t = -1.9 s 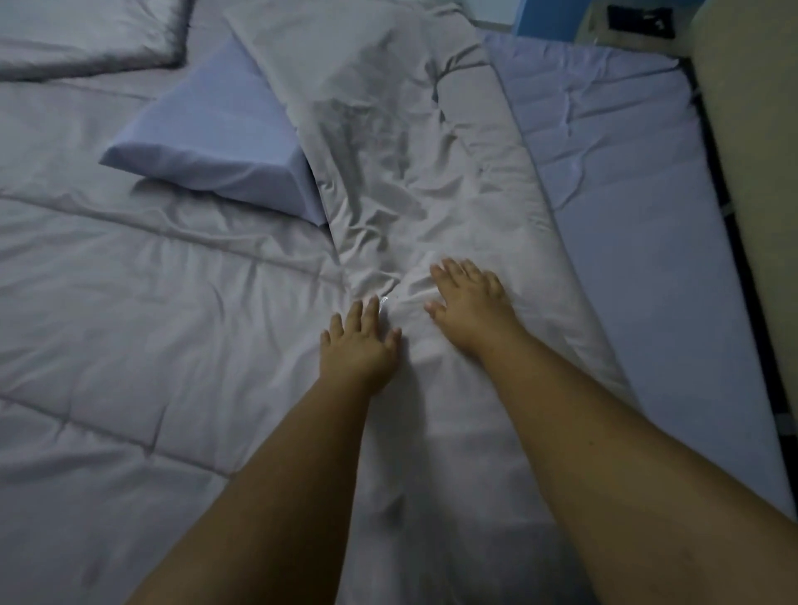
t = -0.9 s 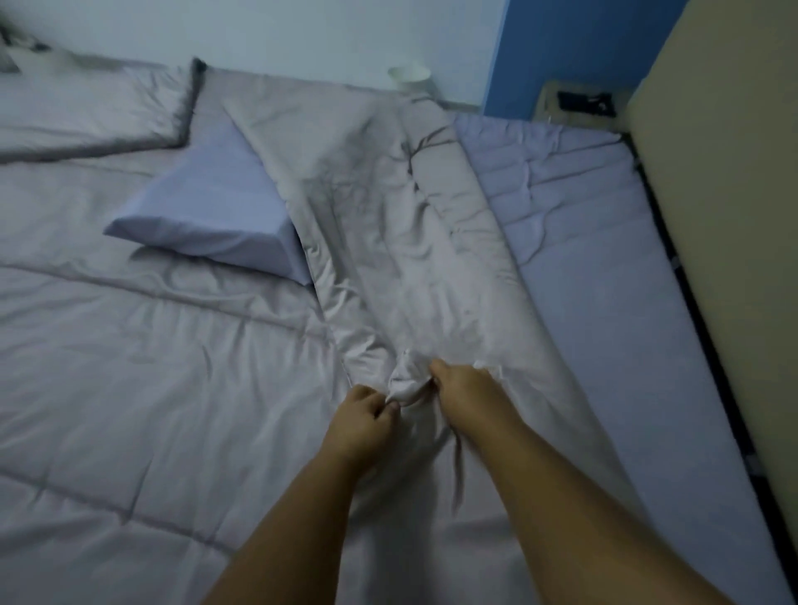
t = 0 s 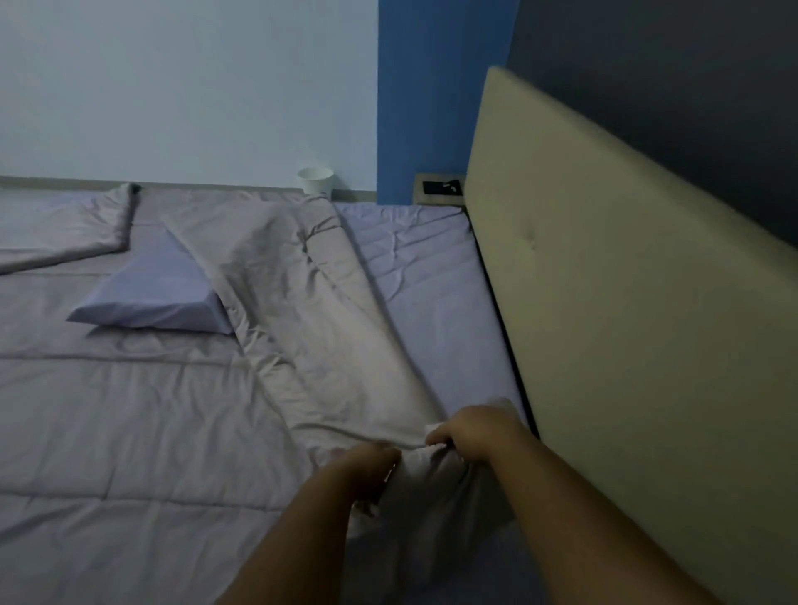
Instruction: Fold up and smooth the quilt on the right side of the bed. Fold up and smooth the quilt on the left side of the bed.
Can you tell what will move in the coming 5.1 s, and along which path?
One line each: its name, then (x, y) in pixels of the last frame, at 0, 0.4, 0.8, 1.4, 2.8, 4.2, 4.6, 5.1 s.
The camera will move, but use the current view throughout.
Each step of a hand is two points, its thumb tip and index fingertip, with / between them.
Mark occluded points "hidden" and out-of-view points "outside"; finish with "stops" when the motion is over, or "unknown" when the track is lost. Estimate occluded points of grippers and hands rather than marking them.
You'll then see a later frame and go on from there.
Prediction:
grey quilt: (212, 412) (273, 442) (290, 443) (333, 426) (377, 446) (102, 409) stops
left hand: (396, 452)/(399, 462) (450, 490)/(423, 461) (427, 508)/(404, 479) (410, 466)/(395, 438) (438, 508)/(427, 475) (185, 401)/(174, 359) outside outside
right hand: (442, 447)/(429, 440) (551, 601)/(569, 572) outside/(510, 584) (508, 454)/(507, 439) (537, 539)/(543, 521) (226, 381)/(260, 345) outside/(17, 331) outside

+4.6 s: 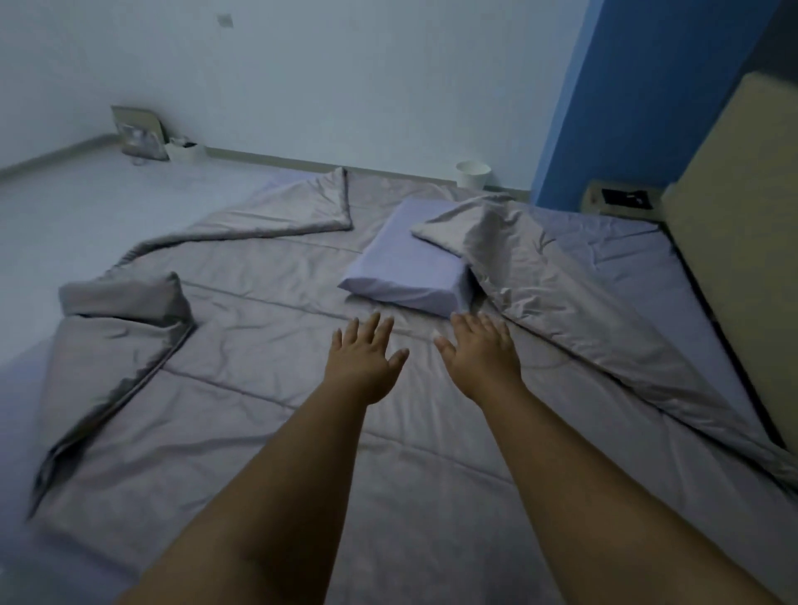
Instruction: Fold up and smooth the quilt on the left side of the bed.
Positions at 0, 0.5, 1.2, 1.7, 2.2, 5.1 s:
grey quilt: (418, 362) (418, 362) (418, 362) (418, 362) (418, 362) (36, 309)
left hand: (406, 345)/(389, 311) (192, 288)/(183, 257) (54, 206)/(66, 182) (8, 206)/(34, 184) (56, 233)/(84, 215) outside
right hand: (440, 333)/(457, 310) (214, 273)/(243, 252) (82, 212)/(123, 200) (27, 208)/(70, 200) (64, 228)/(101, 223) outside

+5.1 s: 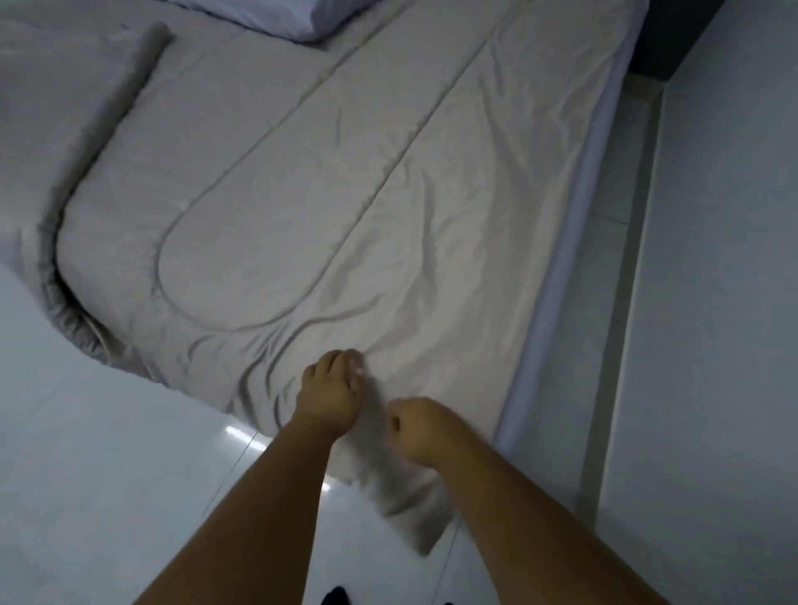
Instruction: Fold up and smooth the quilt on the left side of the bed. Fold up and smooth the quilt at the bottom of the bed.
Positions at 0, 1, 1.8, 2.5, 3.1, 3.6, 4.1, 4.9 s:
grey quilt: (324, 187) (349, 236) (363, 227) (358, 104) (358, 104) (358, 104) (358, 104) (313, 148)
left hand: (360, 366)/(352, 355) (397, 367)/(377, 335) (428, 381)/(402, 344) (271, 178)/(252, 147) outside outside outside (138, 51)/(153, 47)
right hand: (393, 432)/(395, 432) (510, 362)/(513, 341) (499, 366)/(524, 350) (341, 157)/(383, 131) outside outside outside (149, 69)/(160, 76)

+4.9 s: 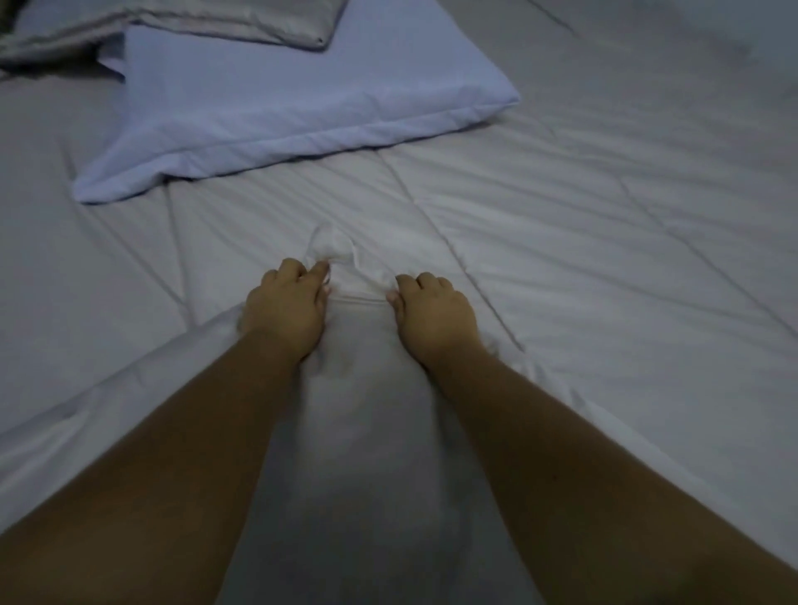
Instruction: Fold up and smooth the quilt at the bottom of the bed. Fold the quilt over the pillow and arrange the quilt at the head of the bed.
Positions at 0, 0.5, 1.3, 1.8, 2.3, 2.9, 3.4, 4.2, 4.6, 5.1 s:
grey quilt: (499, 250) (518, 234) (456, 362) (399, 377) (380, 347) (458, 215) (458, 215) (458, 215) (458, 215) (326, 42)
left hand: (327, 286)/(322, 262) (297, 328)/(302, 306) unknown
right hand: (396, 299)/(408, 295) (393, 359)/(404, 349) unknown

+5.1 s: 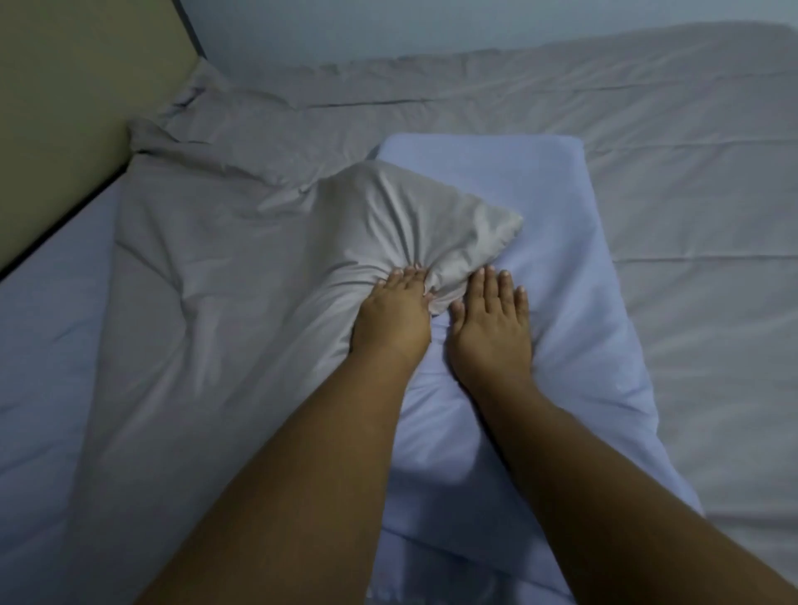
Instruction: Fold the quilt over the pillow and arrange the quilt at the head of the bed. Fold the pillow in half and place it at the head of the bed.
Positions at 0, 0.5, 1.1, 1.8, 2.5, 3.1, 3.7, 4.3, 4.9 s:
grey quilt: (274, 262) (297, 220) (24, 320) (119, 370) (108, 379) (163, 362) (511, 232) stops
lavender pillow: (499, 343) (499, 343) (499, 343) (499, 343) (499, 343) (499, 343) (499, 343) (499, 343) (464, 308)
left hand: (424, 288)/(418, 260) outside/(16, 206) outside outside outside outside outside (388, 186)/(360, 172) (392, 213)/(366, 219)
right hand: (461, 300)/(484, 271) (272, 307)/(320, 268) outside outside outside outside (120, 282)/(179, 229) (549, 201)/(588, 176) (566, 229)/(572, 224)

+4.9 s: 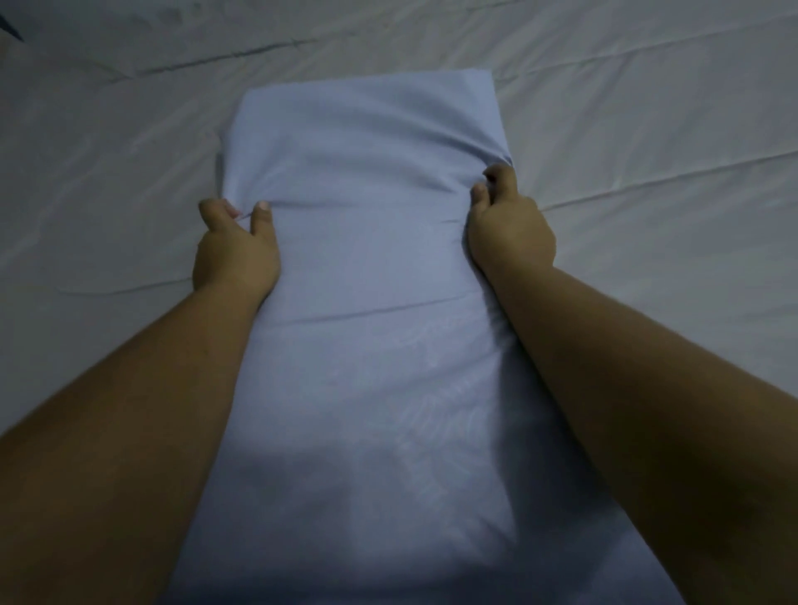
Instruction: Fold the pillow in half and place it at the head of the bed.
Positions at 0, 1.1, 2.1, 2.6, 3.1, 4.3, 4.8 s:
lavender pillow: (380, 306) outside (374, 601) outside outside outside outside
left hand: (257, 201)/(229, 214) outside (321, 498)/(277, 406) outside outside outside outside
right hand: (483, 183)/(489, 174) outside/(638, 592) (411, 465)/(437, 374) outside/(515, 562) outside outside outside

